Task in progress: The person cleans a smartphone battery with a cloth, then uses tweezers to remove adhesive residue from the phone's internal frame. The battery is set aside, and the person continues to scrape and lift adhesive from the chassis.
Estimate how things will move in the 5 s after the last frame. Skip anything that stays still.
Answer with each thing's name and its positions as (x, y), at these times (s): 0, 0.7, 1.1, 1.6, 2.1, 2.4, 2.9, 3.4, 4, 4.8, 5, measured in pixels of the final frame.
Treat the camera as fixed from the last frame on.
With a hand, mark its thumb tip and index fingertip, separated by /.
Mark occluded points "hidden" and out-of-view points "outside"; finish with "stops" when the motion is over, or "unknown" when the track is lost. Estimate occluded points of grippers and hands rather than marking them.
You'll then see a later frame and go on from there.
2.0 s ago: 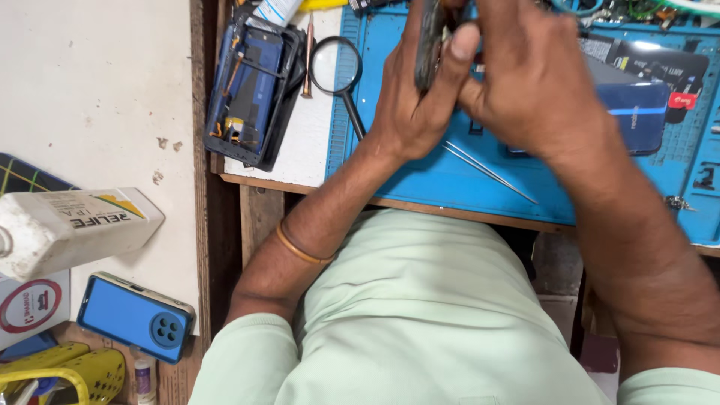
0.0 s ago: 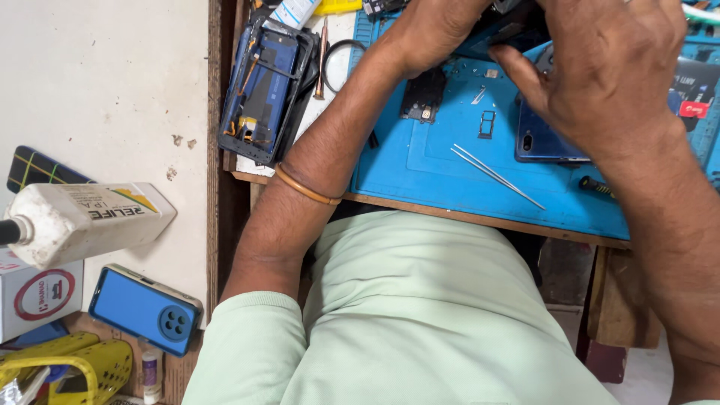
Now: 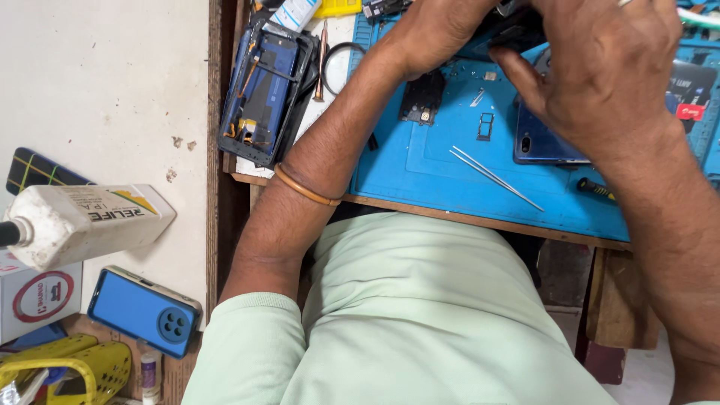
opened phone chassis with orange flex cable: (495, 20) (506, 92) (513, 114) (409, 37) (424, 38) (427, 60) (446, 62) (462, 53) (468, 32) stops
black phone battery: (520, 25) (512, 111) (518, 133) (520, 109) (546, 110) (543, 109) (569, 104) (570, 110) (529, 73) (545, 81) (550, 90)
white cloth-like scrap: hidden hidden hidden hidden hidden (524, 107) (552, 108) (549, 119) (507, 100) (518, 112) (527, 120)
left hand: outside (575, 53)/(567, 101) (555, 82)/(554, 130) outside outside (447, 40)/(449, 20) (433, 11)/outside (447, 43)/outside (475, 94)/(488, 58) (488, 111)/(494, 46) (502, 113)/(502, 36)
right hand: (509, 72)/(544, 16) (518, 139)/(569, 92) (510, 150)/(555, 108) (528, 121)/(569, 141) (549, 116)/(581, 123) (527, 118)/(530, 130) (535, 129)/(554, 139) (541, 134)/(561, 146) (537, 127)/(582, 76) (579, 95)/(607, 44) (580, 92)/(610, 36)

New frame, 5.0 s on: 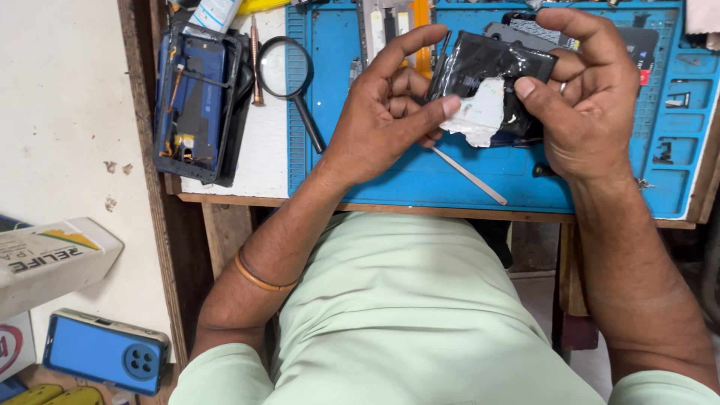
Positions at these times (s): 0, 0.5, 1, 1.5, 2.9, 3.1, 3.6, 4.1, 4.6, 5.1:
black phone battery: (493, 81) (494, 84) (510, 78) (519, 81) (503, 93) (509, 94) (536, 73) (522, 76) (503, 67) (510, 44)
white cloth-like scrap: (475, 114) (470, 111) (494, 110) (522, 125) hidden hidden hidden hidden hidden hidden
left hand: (449, 109)/(439, 29) (435, 86)/(437, 36) (452, 106)/(436, 26) (477, 134)/(460, 118) (485, 136)/(461, 62) (486, 133)/(465, 65) (486, 144)/(473, 83) (463, 131)/(451, 77) (459, 133)/(435, 60) (264, 342)/outside
right hand: (522, 81)/(543, 22) (518, 79)/(541, 23) (543, 65)/(560, 23) (554, 64)/(567, 30) (521, 134)/(556, 29) (510, 125)/(547, 30) (555, 76)/(594, 6) (580, 51)/(576, 8) (524, 79)/outside (534, 61)/outside

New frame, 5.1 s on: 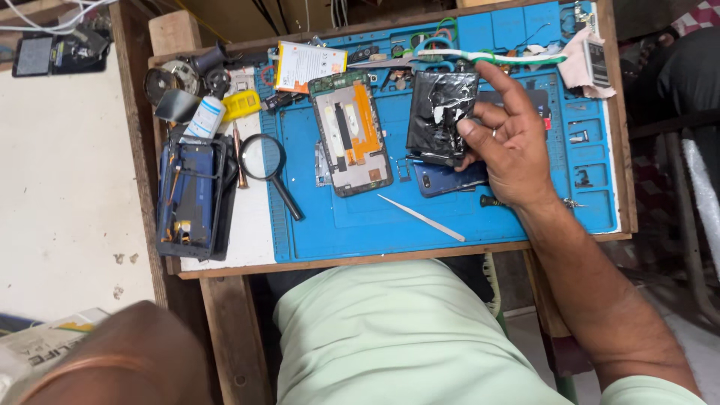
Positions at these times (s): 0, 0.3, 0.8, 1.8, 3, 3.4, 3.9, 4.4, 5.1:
black phone battery: (441, 117) (445, 112) (445, 113) (450, 116) (381, 124) (389, 118) (392, 120) (389, 134) (393, 139)
left hand: (240, 377)/(43, 340) (172, 366)/outside (183, 207)/(44, 124) (100, 232)/outside (373, 131)/(350, 78) (366, 130)/(350, 87) (396, 162)/(393, 159) (353, 129)/(346, 103) (353, 122)/(353, 104)
right hand: (461, 128)/(482, 64) (457, 129)/(481, 66) (459, 131)/(481, 68) (466, 128)/(488, 64) (405, 134)/(408, 71) (404, 136)/(409, 86) (433, 101)/(415, 79) (410, 133)/(403, 110) (413, 136)/(404, 116)

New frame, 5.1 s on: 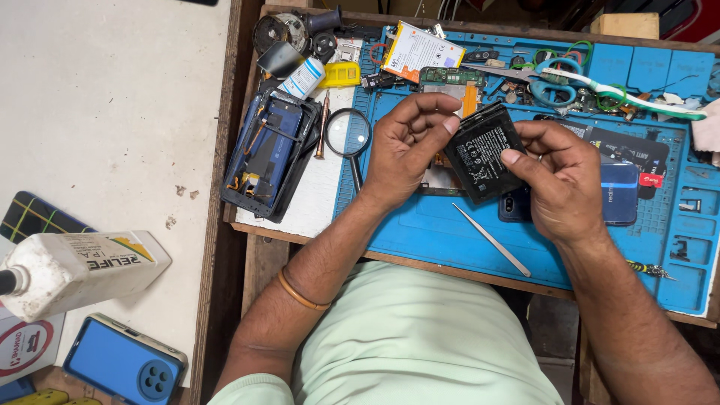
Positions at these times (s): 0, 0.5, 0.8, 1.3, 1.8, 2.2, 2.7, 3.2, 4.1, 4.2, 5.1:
left hand: (451, 126)/(455, 107) (453, 130)/(459, 109) (466, 147)/(466, 125) (476, 160)/(475, 133) (466, 140)/(475, 129) (466, 143)/(472, 117) (469, 152)/(476, 133) (469, 154)/(475, 132) (475, 154)/(472, 125) (474, 153)/(471, 120) (453, 126)/(460, 128)
right hand: (507, 155)/(504, 132) (509, 155)/(506, 132) (512, 155)/(516, 136) (514, 157)/(517, 138) (514, 150)/(517, 134) (513, 148)/(515, 132) (525, 155)/(518, 139) (523, 157)/(516, 141) (508, 151)/(512, 136) (508, 150)/(511, 138) (491, 162)/(485, 156)

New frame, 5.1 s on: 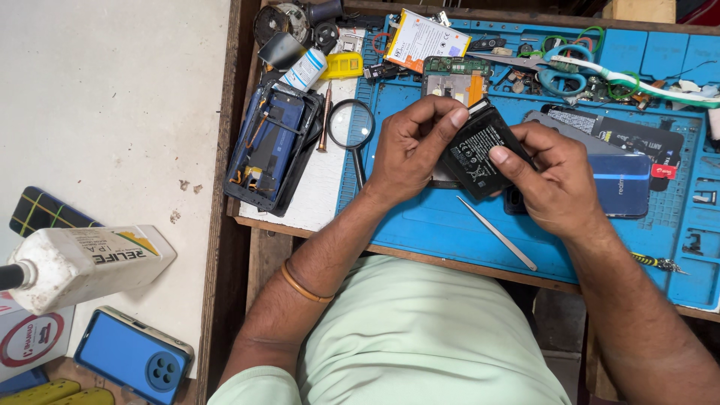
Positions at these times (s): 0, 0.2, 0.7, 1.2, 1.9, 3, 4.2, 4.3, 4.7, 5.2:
black phone battery: (486, 151) (481, 156) (503, 131) (488, 112) (503, 130) (491, 133) (511, 141) (511, 140) (504, 144) (500, 161)
left hand: (460, 118)/(466, 120) (457, 115)/(467, 120) (490, 144)/(485, 121) (453, 113)/(471, 112) (484, 144)/(483, 120) (478, 135)/(476, 113) (477, 148)/(480, 116) (475, 146)/(480, 119) (473, 142)/(476, 119) (469, 130)/(473, 115)
right hand: (498, 155)/(491, 149) (502, 156)/(493, 155) (500, 147)/(517, 121) (513, 141)/(548, 98) (508, 146)/(525, 112) (505, 148)/(510, 119) (501, 151)/(519, 142) (500, 151)/(520, 144) (495, 155)/(513, 141) (501, 153)/(497, 131)

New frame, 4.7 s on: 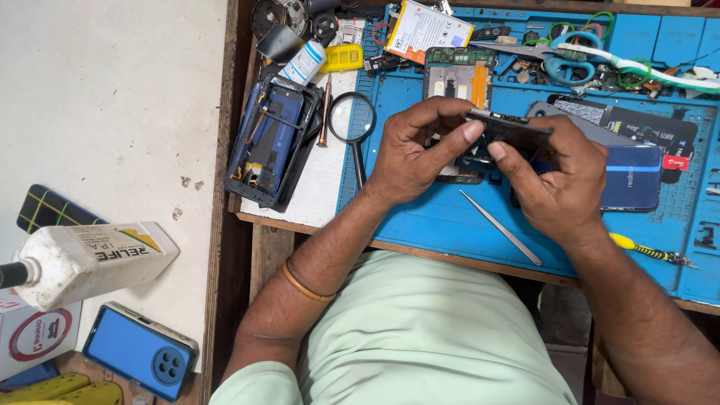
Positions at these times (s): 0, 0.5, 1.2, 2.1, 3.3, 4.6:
black phone battery: (506, 135) (502, 153) (502, 154) (486, 152) (503, 120) (497, 136)
left hand: (474, 134)/(476, 110) (469, 122)/(473, 106) (457, 109)/(464, 107) (469, 121)/(466, 113) (477, 129)/(482, 110) (476, 125)/(468, 134)
right hand: (497, 147)/(515, 133) (503, 145)/(499, 122) (501, 150)/(499, 131) (497, 152)/(491, 143) (528, 123)/(512, 115) (486, 157)/(497, 121)

